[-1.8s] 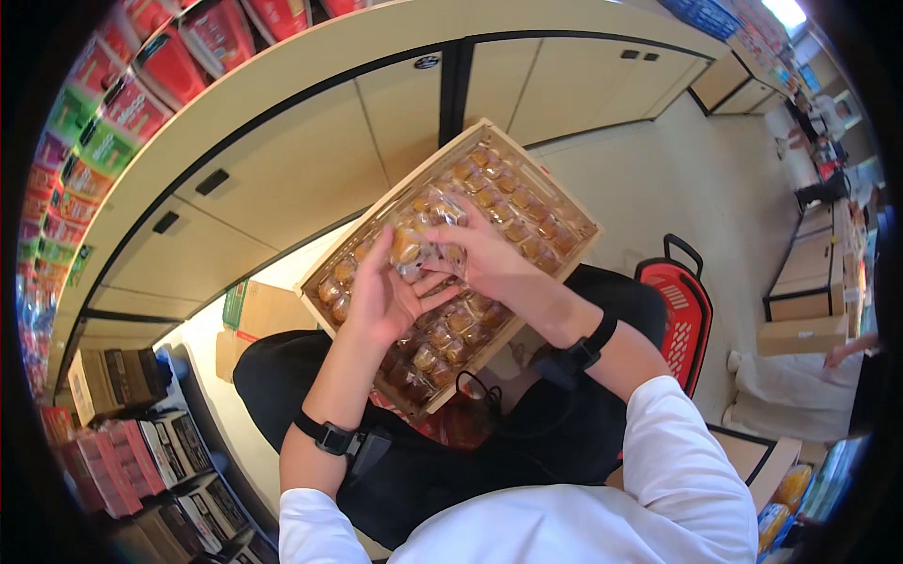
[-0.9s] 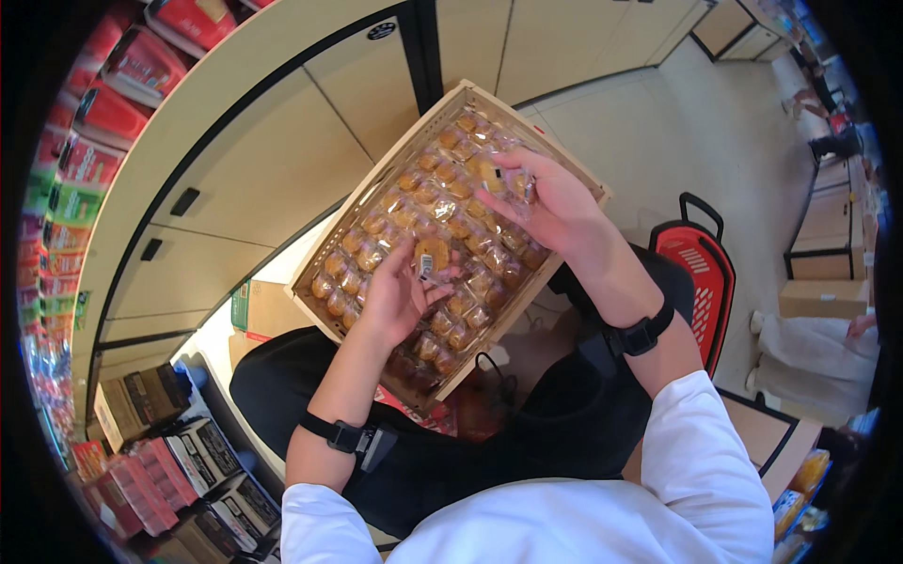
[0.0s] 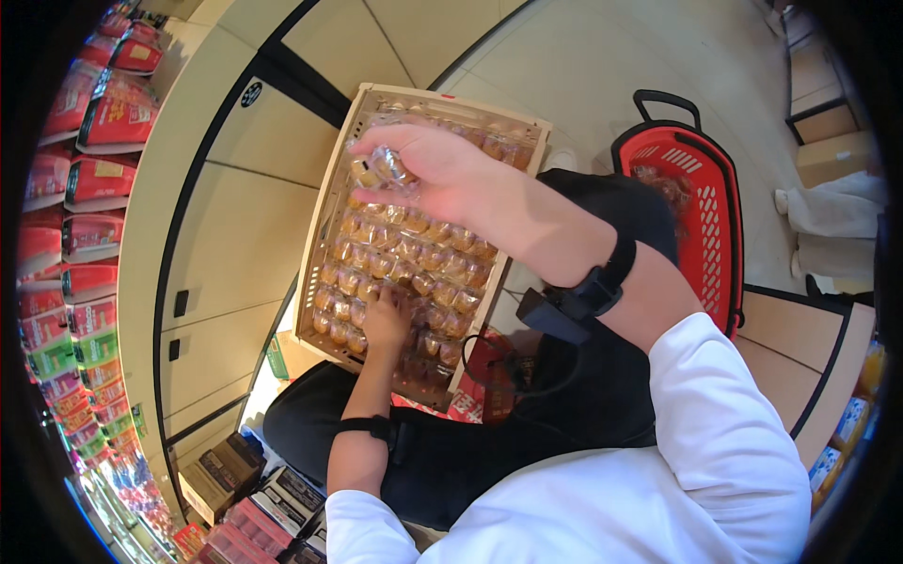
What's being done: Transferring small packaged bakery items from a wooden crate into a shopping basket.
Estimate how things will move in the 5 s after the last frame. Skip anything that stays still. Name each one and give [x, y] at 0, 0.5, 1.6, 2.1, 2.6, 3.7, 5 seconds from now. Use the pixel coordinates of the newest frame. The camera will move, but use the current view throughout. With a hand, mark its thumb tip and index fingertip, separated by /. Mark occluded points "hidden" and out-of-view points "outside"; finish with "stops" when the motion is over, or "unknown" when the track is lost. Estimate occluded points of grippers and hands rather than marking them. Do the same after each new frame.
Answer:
small golden cake in clear wrapper: [365, 172] [354, 188] [360, 206] [351, 261] [364, 272] [448, 320] [428, 299]
small golden cake in clear wrapper: [392, 168] [370, 197] [379, 201] [379, 241] [394, 207] [387, 200] [387, 199]
left hand: [409, 300]/[394, 297] [420, 319]/[413, 297] [367, 266]/[361, 249] [332, 275]/[335, 249] [371, 281]/[349, 252] [451, 339]/[452, 305] [435, 308]/[434, 294]
right hand: [359, 151]/[369, 137] [347, 168]/[366, 137] [347, 189]/[358, 158] [345, 235]/[343, 214] [362, 187]/[363, 177] [347, 187]/[355, 177] [347, 185]/[356, 184]

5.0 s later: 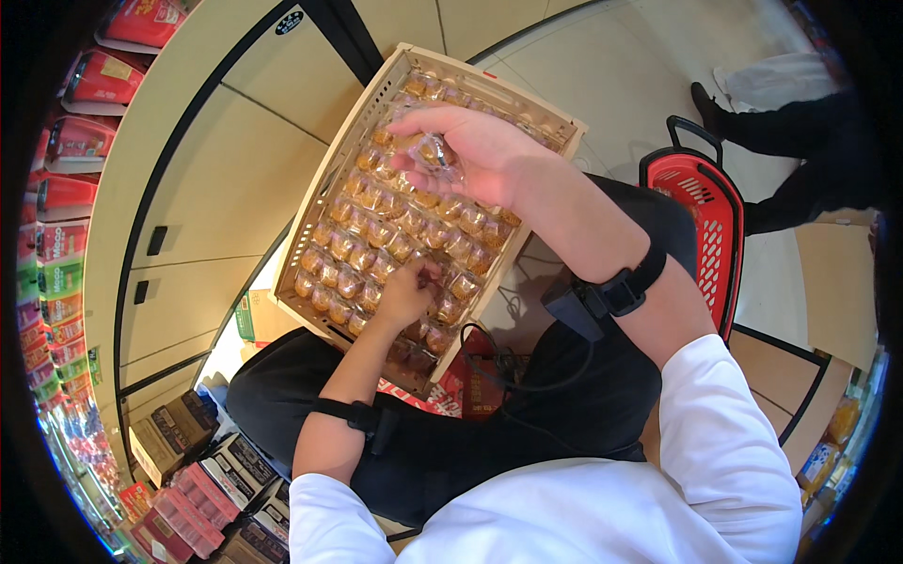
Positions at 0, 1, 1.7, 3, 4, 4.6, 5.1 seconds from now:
small golden cake in clear wrapper: [432, 154] [435, 152] [433, 157] [394, 223] [458, 299] [448, 288] [448, 296]
small golden cake in clear wrapper: hidden hidden hidden [429, 236] [453, 216] stops
left hand: [435, 287]/[436, 272] [420, 285]/[420, 279] [434, 314]/[434, 298] [379, 222]/[409, 232] [459, 315]/[466, 291] [445, 307]/[456, 286] [446, 315]/[454, 304]
right hand: [394, 127]/[397, 131] [398, 128]/[407, 127] [393, 134]/[395, 136] [377, 223]/[375, 204] [433, 243]/[413, 176] [434, 246]/[413, 181] [427, 242]/[422, 209]

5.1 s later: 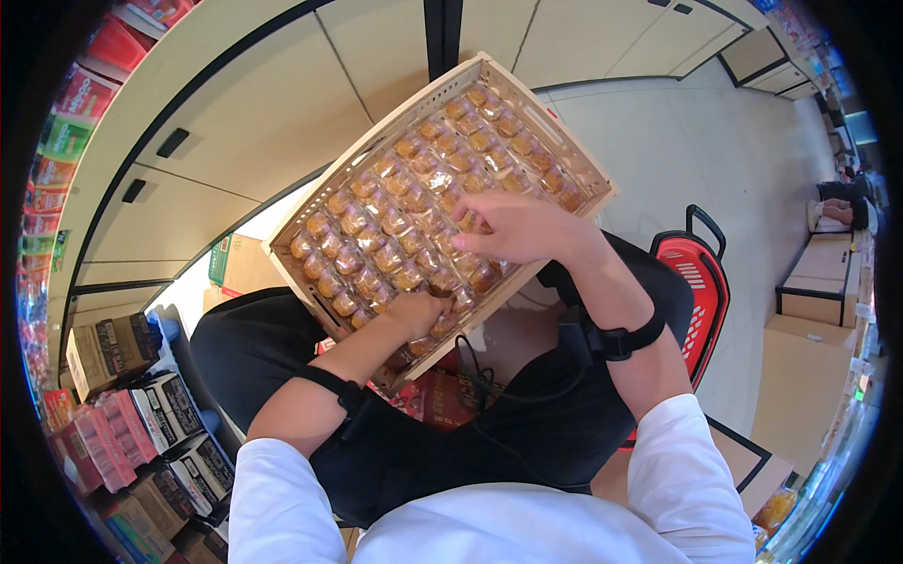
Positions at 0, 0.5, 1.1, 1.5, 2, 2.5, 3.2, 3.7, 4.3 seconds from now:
small golden cake in clear wrapper: [487, 231] [477, 220] [482, 201] [481, 204] [478, 206] [480, 205] [484, 211] [483, 224] [487, 204]
left hand: [432, 321]/[442, 312] [430, 321]/[442, 309] [436, 310]/[438, 305] [440, 319]/[444, 316] [431, 316]/[428, 316] [437, 330]/[446, 315] [432, 321]/[440, 307] [446, 322]/[419, 262] unknown
right hand: [459, 244]/[460, 212] [448, 235]/[454, 219] [444, 210]/[468, 210] [439, 217]/[461, 212] [441, 222]/[465, 217] [441, 221]/[467, 217] [439, 215]/[459, 213] [441, 214]/[457, 214] [465, 157]/[443, 175]

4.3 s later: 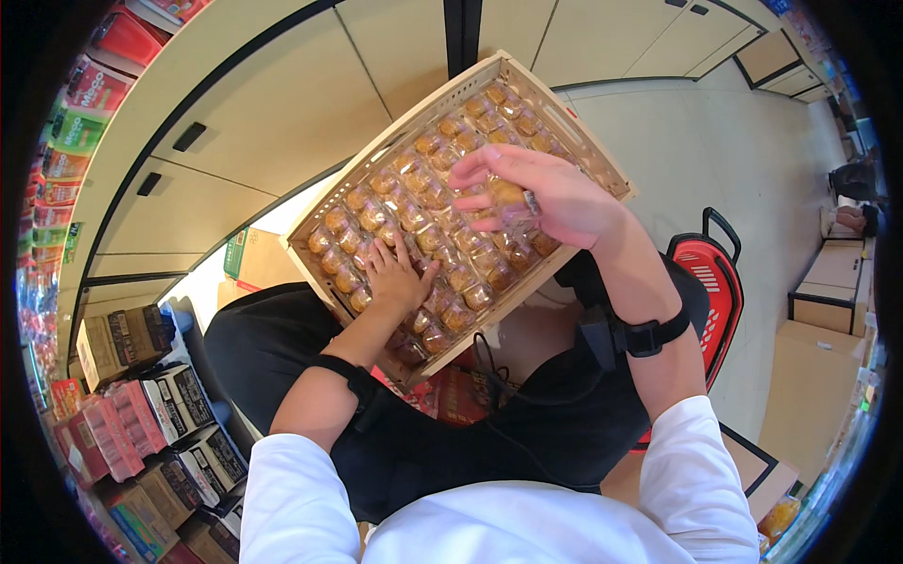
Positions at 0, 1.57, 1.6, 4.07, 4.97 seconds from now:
small golden cake in clear wrapper: [511, 203] [387, 183] [385, 182] hidden hidden
right hand: [490, 156]/[467, 174] [794, 443]/[755, 420] [795, 442]/[756, 419] [641, 317]/[661, 327] [623, 321]/[644, 324]

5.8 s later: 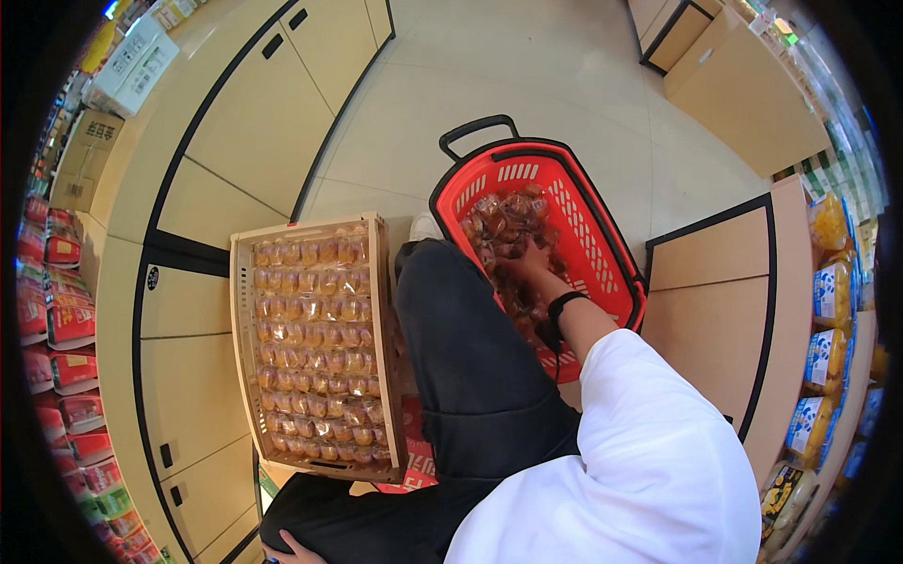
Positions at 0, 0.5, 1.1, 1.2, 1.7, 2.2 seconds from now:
handful of wrapped golden cakes: [516, 251] [514, 253] [524, 251] [528, 238] [383, 211] [255, 381]
left hand: [284, 531]/[263, 547] [284, 532]/[262, 545] [277, 521]/[244, 527] [265, 514]/[235, 516] [299, 431]/[274, 400] [266, 401]/[236, 371]
right hand: [501, 257]/[532, 231] [501, 263]/[529, 243] [512, 260]/[527, 247] [516, 240]/[529, 234] [378, 224]/[385, 205] [238, 395]/[249, 382]

